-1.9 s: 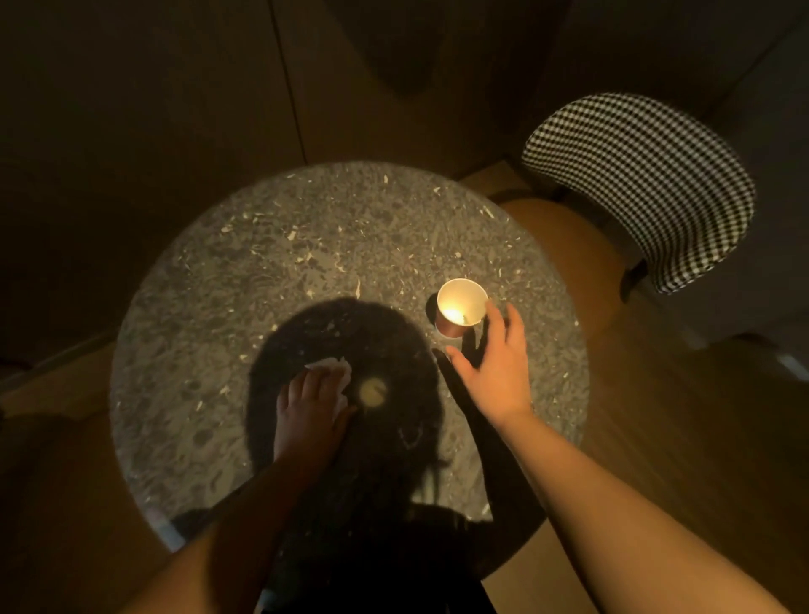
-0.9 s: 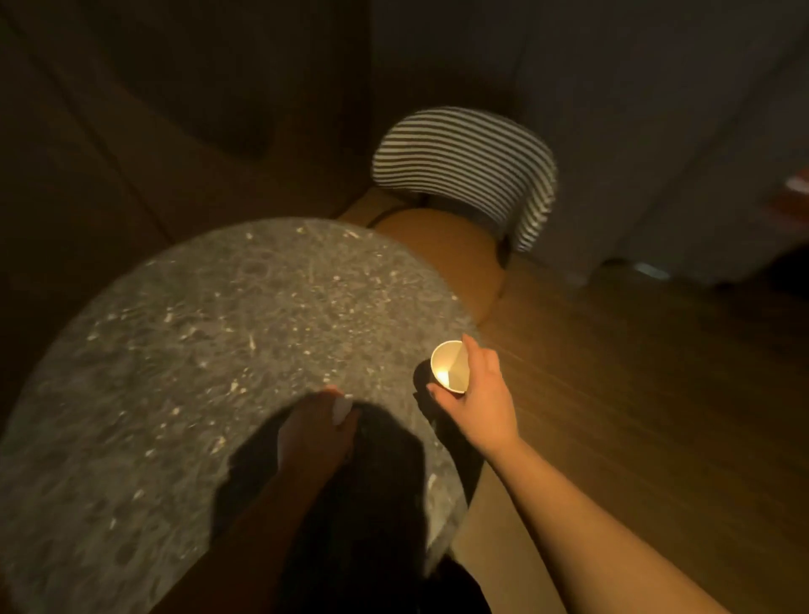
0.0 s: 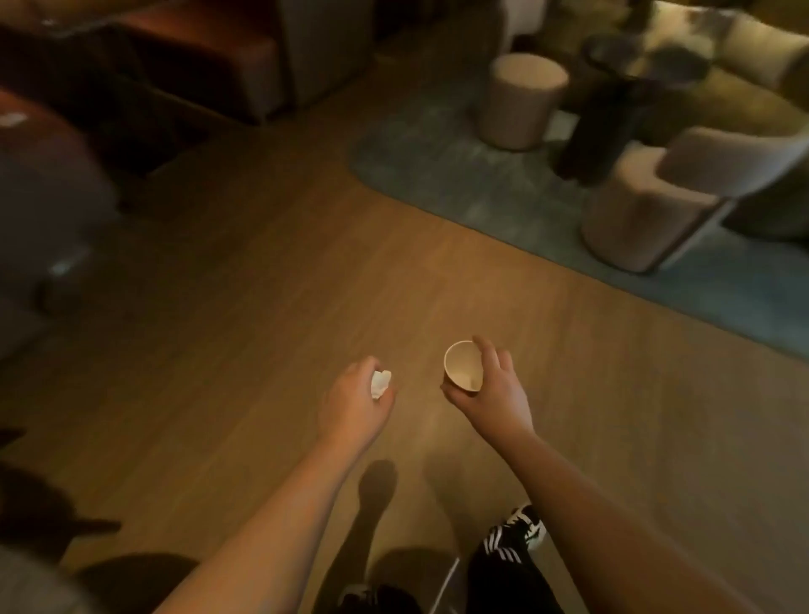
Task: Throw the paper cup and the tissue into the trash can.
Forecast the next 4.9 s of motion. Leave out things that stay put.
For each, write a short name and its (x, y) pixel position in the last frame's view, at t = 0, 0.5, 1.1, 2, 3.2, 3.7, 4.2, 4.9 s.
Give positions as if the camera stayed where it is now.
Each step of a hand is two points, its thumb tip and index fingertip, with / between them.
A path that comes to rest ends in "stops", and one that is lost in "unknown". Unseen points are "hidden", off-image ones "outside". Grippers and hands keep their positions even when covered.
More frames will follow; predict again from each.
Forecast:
red paper cup: (464, 367) (808, 432) outside outside outside outside outside outside
crumpled white tissue: (379, 384) (733, 388) outside outside outside outside outside outside
left hand: (393, 381)/(383, 369) (741, 399)/(729, 386) outside outside outside outside outside outside
right hand: (442, 383)/(473, 335) (771, 428)/outside outside outside outside outside outside outside

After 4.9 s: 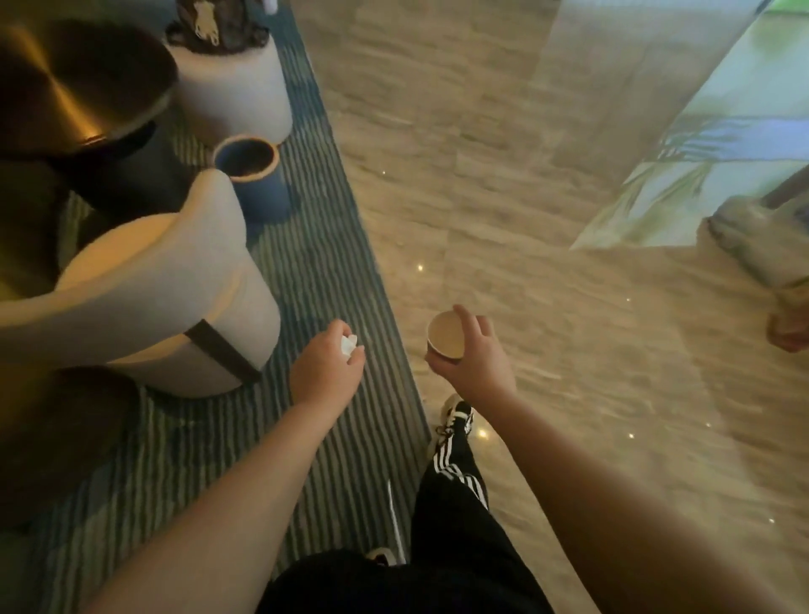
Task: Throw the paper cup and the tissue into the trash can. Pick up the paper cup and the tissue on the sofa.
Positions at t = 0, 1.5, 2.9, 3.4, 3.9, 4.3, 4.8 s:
red paper cup: (446, 337) (248, 22) (229, 92) hidden hidden hidden hidden
crumpled white tissue: (349, 344) (213, 39) (229, 97) hidden hidden hidden hidden
left hand: (362, 345)/(351, 341) (220, 45)/(212, 49) (227, 94)/(216, 111) (232, 58)/(233, 85) (269, 115)/(283, 141) (274, 225)/(290, 265) (65, 582)/outside
right hand: (426, 352)/(456, 303) (248, 33)/(240, 16) (233, 84)/(216, 79) (215, 45)/(191, 50) (226, 111)/(202, 125) (200, 211)/(168, 231) outside

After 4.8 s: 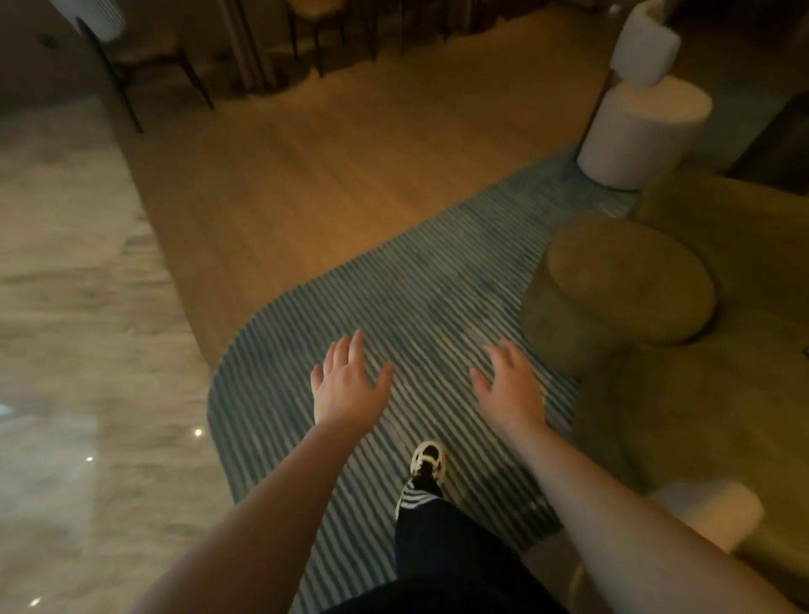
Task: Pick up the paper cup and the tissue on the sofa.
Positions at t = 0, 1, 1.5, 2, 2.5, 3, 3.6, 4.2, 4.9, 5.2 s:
left hand: (388, 359)/(356, 328) (437, 38)/(427, 31) outside outside outside outside outside outside outside outside
right hand: (474, 367)/(485, 346) (481, 48)/(490, 45) (540, 3)/(548, 3) outside outside outside outside outside outside outside

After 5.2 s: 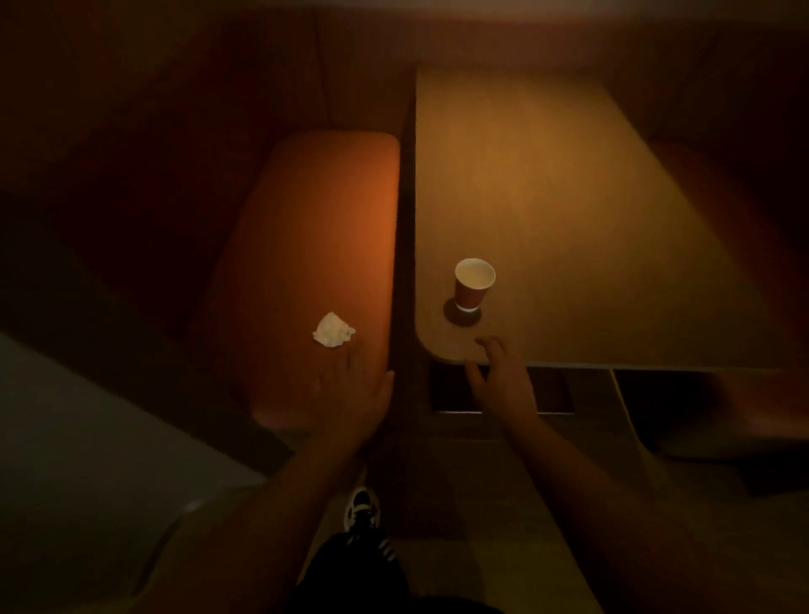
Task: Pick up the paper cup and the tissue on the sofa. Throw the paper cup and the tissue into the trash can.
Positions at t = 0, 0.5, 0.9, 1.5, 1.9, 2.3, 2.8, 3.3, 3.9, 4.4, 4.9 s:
red paper cup: (473, 284) (473, 284) (463, 284) (379, 270) (369, 307) (361, 293) (440, 227) (576, 341) outside hidden hidden
crumpled white tissue: (332, 330) (332, 330) (332, 330) (332, 330) (332, 330) (336, 322) (370, 243) (491, 290) outside hidden hidden
left hand: (387, 365)/(354, 333) (375, 307)/(355, 282) (371, 310)/(348, 286) (340, 322)/(317, 304) (344, 341)/(327, 319) (333, 326)/(333, 320) (366, 248)/(369, 237) (486, 293)/(494, 285) outside unknown
right hand: (464, 359)/(476, 336) (440, 290)/(492, 256) (445, 293)/(478, 265) (366, 282)/(388, 251) (354, 316)/(378, 290) (345, 303)/(371, 275) (420, 239)/(454, 205) (542, 336)/(608, 328) outside unknown

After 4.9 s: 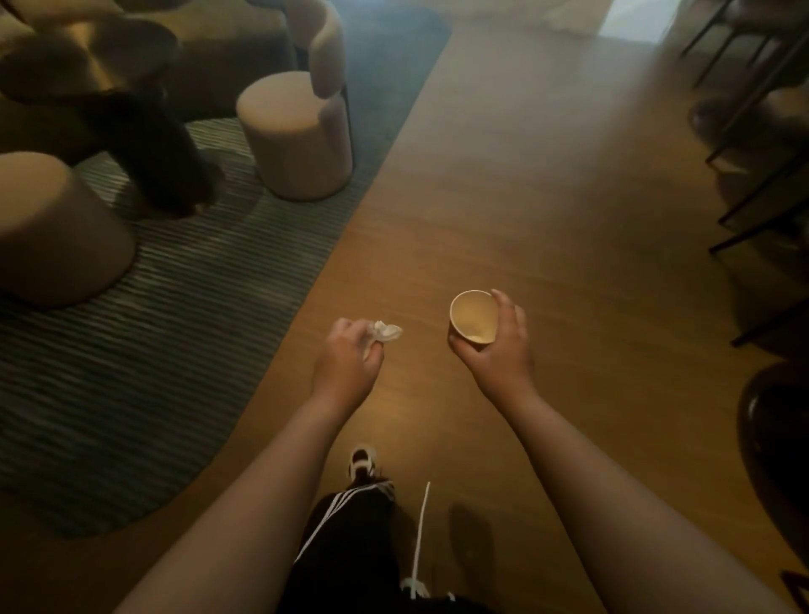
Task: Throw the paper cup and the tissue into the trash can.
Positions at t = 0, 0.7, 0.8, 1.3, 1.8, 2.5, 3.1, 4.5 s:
red paper cup: (474, 318) (467, 87) (473, 76) (491, 2) outside outside outside outside
crumpled white tissue: (384, 332) (411, 90) (418, 78) outside outside outside outside outside
left hand: (376, 340)/(376, 330) (407, 95)/(407, 94) (415, 82)/(414, 82) (446, 4)/(444, 4) outside outside outside outside
right hand: (452, 333)/(490, 289) (452, 91)/(481, 66) (459, 79)/(486, 56) (481, 5)/outside outside outside outside outside

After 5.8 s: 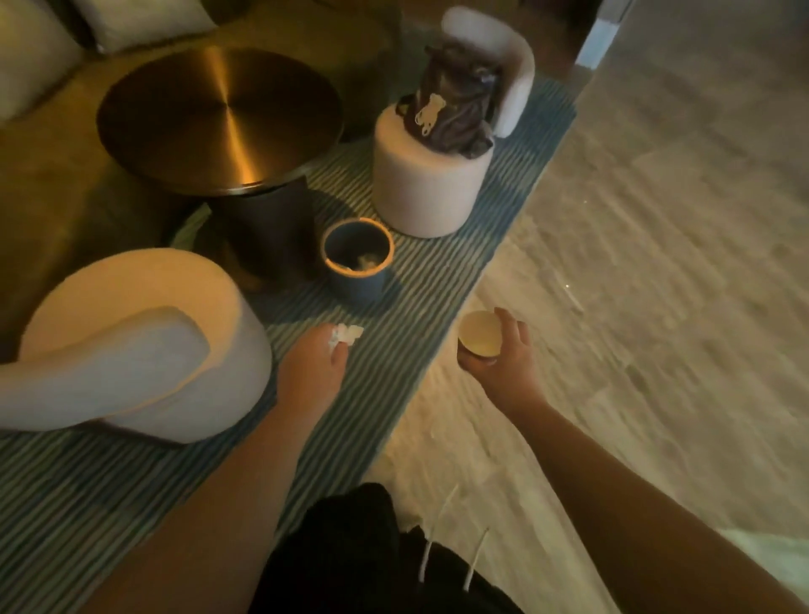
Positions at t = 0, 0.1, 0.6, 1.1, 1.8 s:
red paper cup: (480, 335) (478, 303) (436, 176) (405, 155) (368, 209)
crumpled white tissue: (345, 334) (353, 312) (360, 203) (364, 191) (351, 219)
left hand: (339, 343)/(335, 337) (349, 320)/(345, 314) (358, 203)/(355, 206) (365, 189)/(359, 193) (366, 221)/(340, 223)
right hand: (457, 349)/(496, 307) (457, 317)/(491, 276) (428, 193)/(437, 162) (404, 168)/(399, 150) (371, 210)/(365, 190)

